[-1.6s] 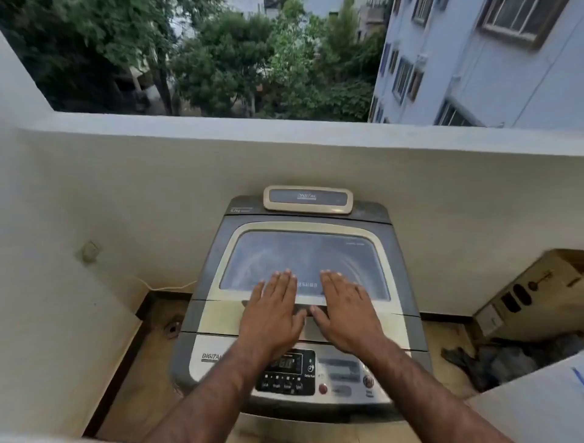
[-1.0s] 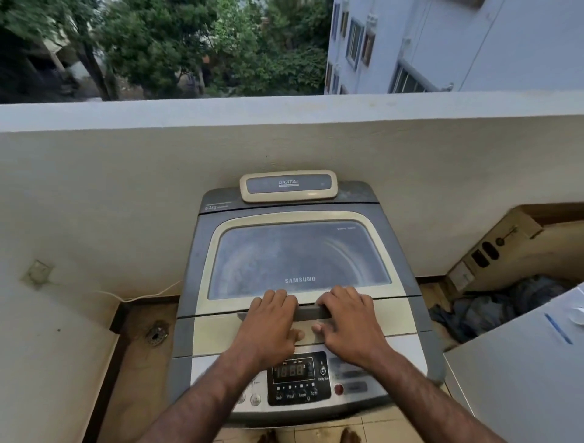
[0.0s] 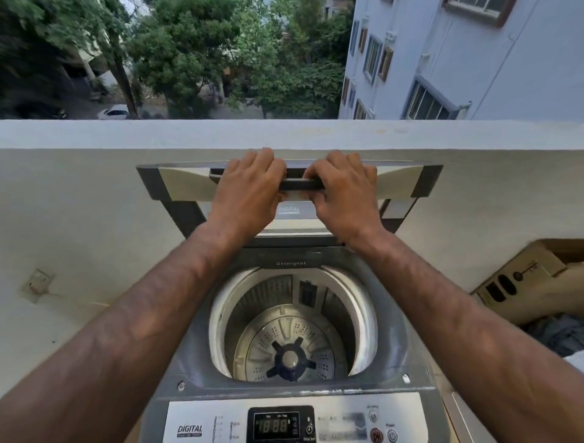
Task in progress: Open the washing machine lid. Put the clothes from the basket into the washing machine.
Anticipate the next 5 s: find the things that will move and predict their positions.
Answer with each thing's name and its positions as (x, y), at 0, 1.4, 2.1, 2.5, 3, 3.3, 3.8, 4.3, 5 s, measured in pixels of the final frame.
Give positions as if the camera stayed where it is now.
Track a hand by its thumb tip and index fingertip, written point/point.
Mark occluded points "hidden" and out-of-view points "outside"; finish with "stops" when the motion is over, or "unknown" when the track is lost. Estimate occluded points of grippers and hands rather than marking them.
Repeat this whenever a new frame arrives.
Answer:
left hand: (275, 194)/(272, 175) (265, 199)/(271, 152) (385, 270)/(392, 220) outside outside outside outside outside outside
right hand: (314, 192)/(309, 178) (324, 186)/(309, 152) (415, 264)/(407, 218) outside outside outside outside outside outside

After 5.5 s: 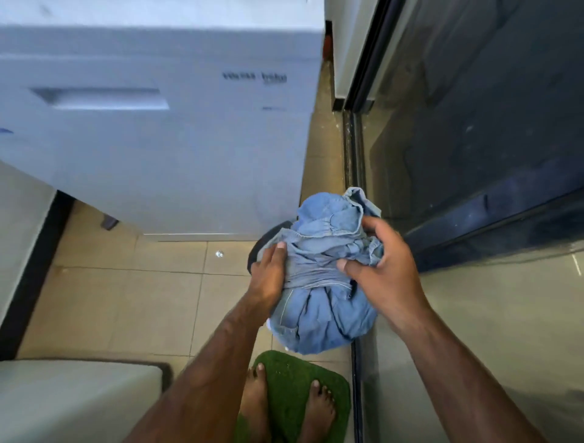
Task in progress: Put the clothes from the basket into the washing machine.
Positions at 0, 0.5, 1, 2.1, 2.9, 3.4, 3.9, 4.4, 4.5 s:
light blue jeans: (323, 272) (225, 356) hidden outside stops
left hand: (285, 238)/(293, 246) (17, 419)/(105, 376) unknown
right hand: (337, 263)/(349, 221) outside/(23, 322) unknown

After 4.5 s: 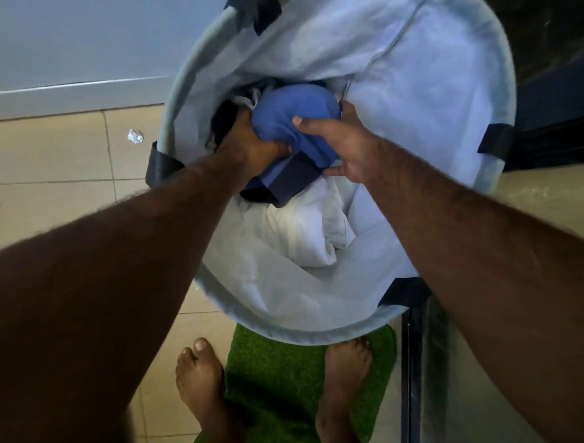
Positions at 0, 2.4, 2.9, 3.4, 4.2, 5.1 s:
white garment: (310, 224) (310, 224) (310, 224) (310, 224) (310, 224) (296, 203)

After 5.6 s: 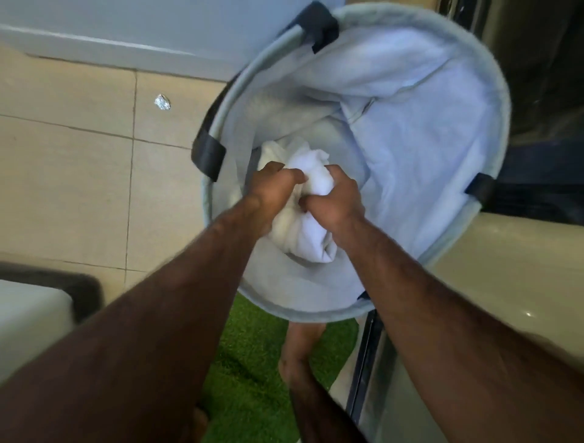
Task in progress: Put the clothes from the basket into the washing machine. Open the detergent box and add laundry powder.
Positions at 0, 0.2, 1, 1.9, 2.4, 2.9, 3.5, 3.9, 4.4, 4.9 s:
white garment: (299, 201) (326, 190) hidden hidden hidden hidden hidden hidden hidden hidden
left hand: (307, 174)/(298, 175) (308, 129)/(308, 130) unknown
right hand: (297, 196)/(314, 173) (336, 188)/(352, 151) unknown

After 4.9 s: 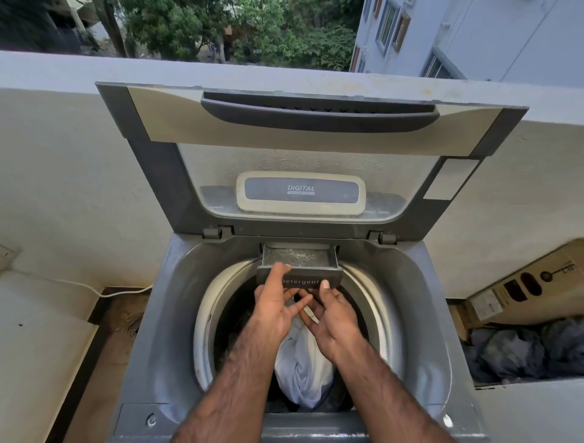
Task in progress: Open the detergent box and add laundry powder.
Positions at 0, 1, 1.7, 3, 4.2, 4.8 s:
left hand: (294, 268)/(294, 273) (385, 324)/(374, 305) outside unknown
right hand: (321, 284)/(312, 283) (394, 318)/(390, 302) outside unknown

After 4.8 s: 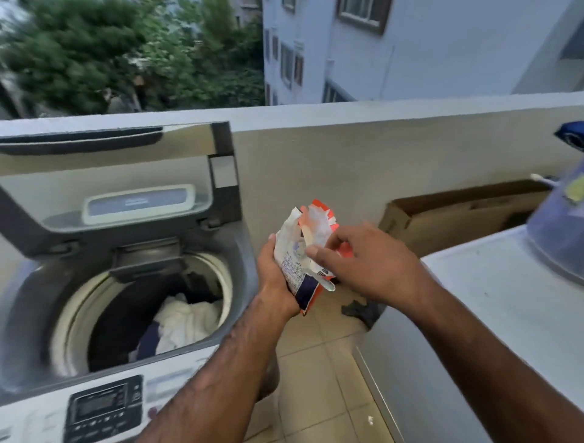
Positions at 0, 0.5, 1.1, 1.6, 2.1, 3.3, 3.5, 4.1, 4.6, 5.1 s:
white and orange laundry powder packet: (304, 254) (132, 269) (75, 301) (104, 294) (94, 294) (97, 284) (98, 286) (94, 292) (91, 291) (99, 286)
small spoon: (319, 277) (153, 273) (98, 281) (123, 260) (156, 244) (109, 268) (112, 271) (141, 234) (138, 247) (93, 261)
left hand: (281, 234)/(314, 234) (124, 256)/(163, 247) (56, 299)/(98, 282) (75, 299)/(106, 283) (69, 305)/(95, 288) (82, 288)/(109, 273) (80, 289)/(112, 277) (67, 299)/(96, 288) (65, 299)/(95, 288) (74, 289)/(110, 281)
right hand: (304, 243)/(325, 254) (167, 266)/(160, 270) (123, 265)/(116, 273) (156, 243)/(149, 247) (181, 234)/(176, 238) (125, 252)/(118, 260) (126, 256)/(117, 264) (166, 222)/(161, 225) (155, 241)/(148, 238) (113, 244)/(105, 254)

